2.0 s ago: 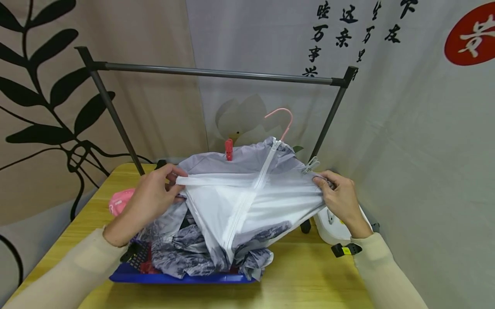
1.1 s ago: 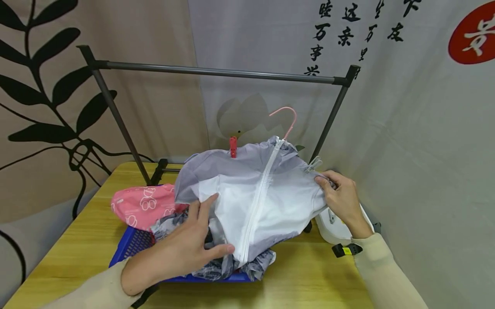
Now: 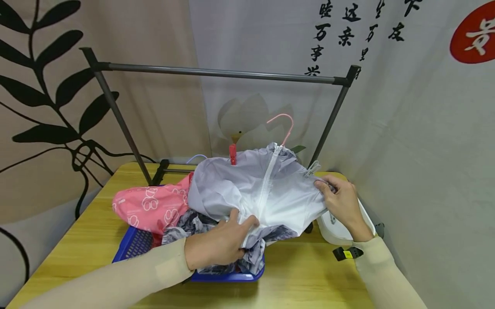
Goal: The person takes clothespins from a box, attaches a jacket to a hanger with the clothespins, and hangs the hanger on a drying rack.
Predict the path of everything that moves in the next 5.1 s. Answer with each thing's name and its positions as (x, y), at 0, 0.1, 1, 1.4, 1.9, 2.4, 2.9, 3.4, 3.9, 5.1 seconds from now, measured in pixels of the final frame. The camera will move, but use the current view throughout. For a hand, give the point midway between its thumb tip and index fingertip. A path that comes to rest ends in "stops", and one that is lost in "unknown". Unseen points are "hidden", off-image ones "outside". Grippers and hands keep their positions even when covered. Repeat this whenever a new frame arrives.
gray and white jacket on pink hanger: (257, 194) (255, 196) (257, 196) (258, 196) (260, 196) (268, 177) (286, 162) (294, 163) (291, 167) (290, 168)
left hand: (246, 240) (244, 239) (237, 222) (264, 245) (247, 229) (256, 180) (272, 163) (282, 174) (268, 193) (199, 151)
right hand: (310, 182) (309, 183) (312, 181) (312, 181) (315, 182) (322, 177) (336, 171) (340, 170) (340, 170) (335, 173)

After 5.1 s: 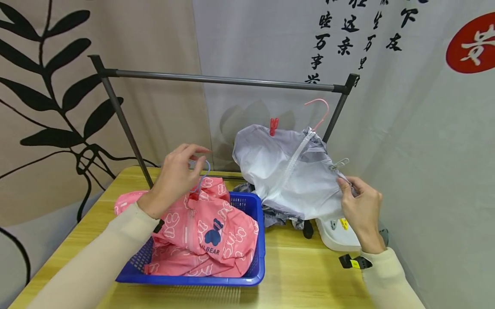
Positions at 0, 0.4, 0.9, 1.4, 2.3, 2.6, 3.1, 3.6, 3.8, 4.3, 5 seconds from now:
gray and white jacket on pink hanger: (291, 173) (290, 173) (290, 174) (290, 174) (288, 165) (284, 157) (281, 155) (286, 161) stops
left hand: (201, 156) (158, 140) (120, 125) stops
right hand: (334, 179) (336, 179) (336, 181) (336, 180) (334, 167) (330, 158) (325, 151) (330, 158) (331, 158) (333, 159) (334, 164)

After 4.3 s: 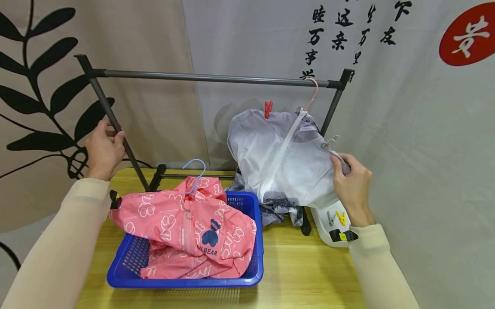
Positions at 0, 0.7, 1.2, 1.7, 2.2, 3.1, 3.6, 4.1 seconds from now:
left hand: (115, 128) (115, 129) (115, 138) (131, 170) (138, 195) (155, 203) (153, 199) (151, 200)
right hand: (329, 156) (331, 161) (313, 174) (292, 186) (276, 196) (245, 207) (235, 211) (234, 216)

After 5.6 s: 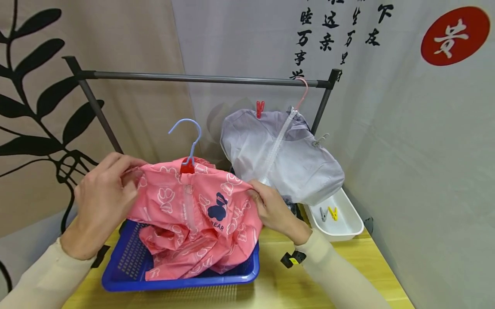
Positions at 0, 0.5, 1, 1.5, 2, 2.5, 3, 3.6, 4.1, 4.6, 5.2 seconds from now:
left hand: (138, 169) (131, 179) (126, 179) (137, 182) (138, 188) (136, 188) (133, 190) (131, 192) (130, 194) stops
right hand: (240, 192) (244, 190) (248, 192) (248, 193) (248, 194) (259, 199) (278, 204) (300, 214) (313, 216) stops

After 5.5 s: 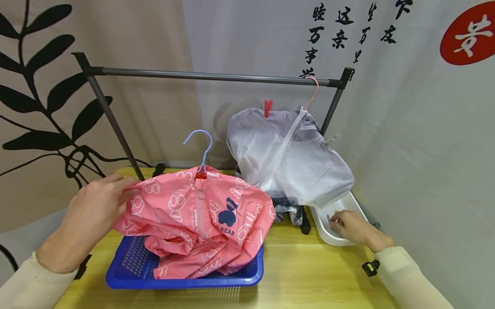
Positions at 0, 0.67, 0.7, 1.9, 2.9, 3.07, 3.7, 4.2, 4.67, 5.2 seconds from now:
gray clothespin: (330, 221) (333, 225) (333, 225) (337, 220) (328, 213) (324, 210) (303, 200) (289, 193) (270, 187) (247, 180)
right hand: (325, 224) (327, 230) (327, 230) (329, 221) (321, 214) (317, 211) (298, 203) (281, 196) (263, 190) (240, 184)

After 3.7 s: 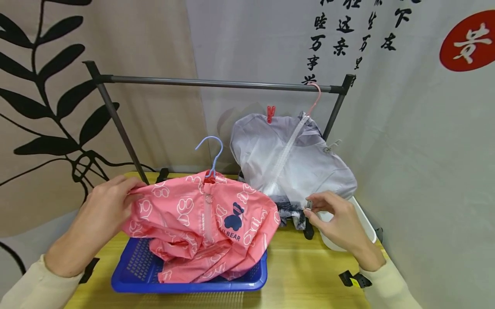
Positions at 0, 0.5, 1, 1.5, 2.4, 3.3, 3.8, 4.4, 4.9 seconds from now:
gray clothespin: (308, 204) (295, 198) (276, 192) (254, 186) (219, 174) (185, 165) (166, 170) (156, 183) (154, 189)
right hand: (302, 207) (286, 200) (268, 195) (246, 189) (213, 175) (176, 166) (159, 166) (145, 173) (142, 180)

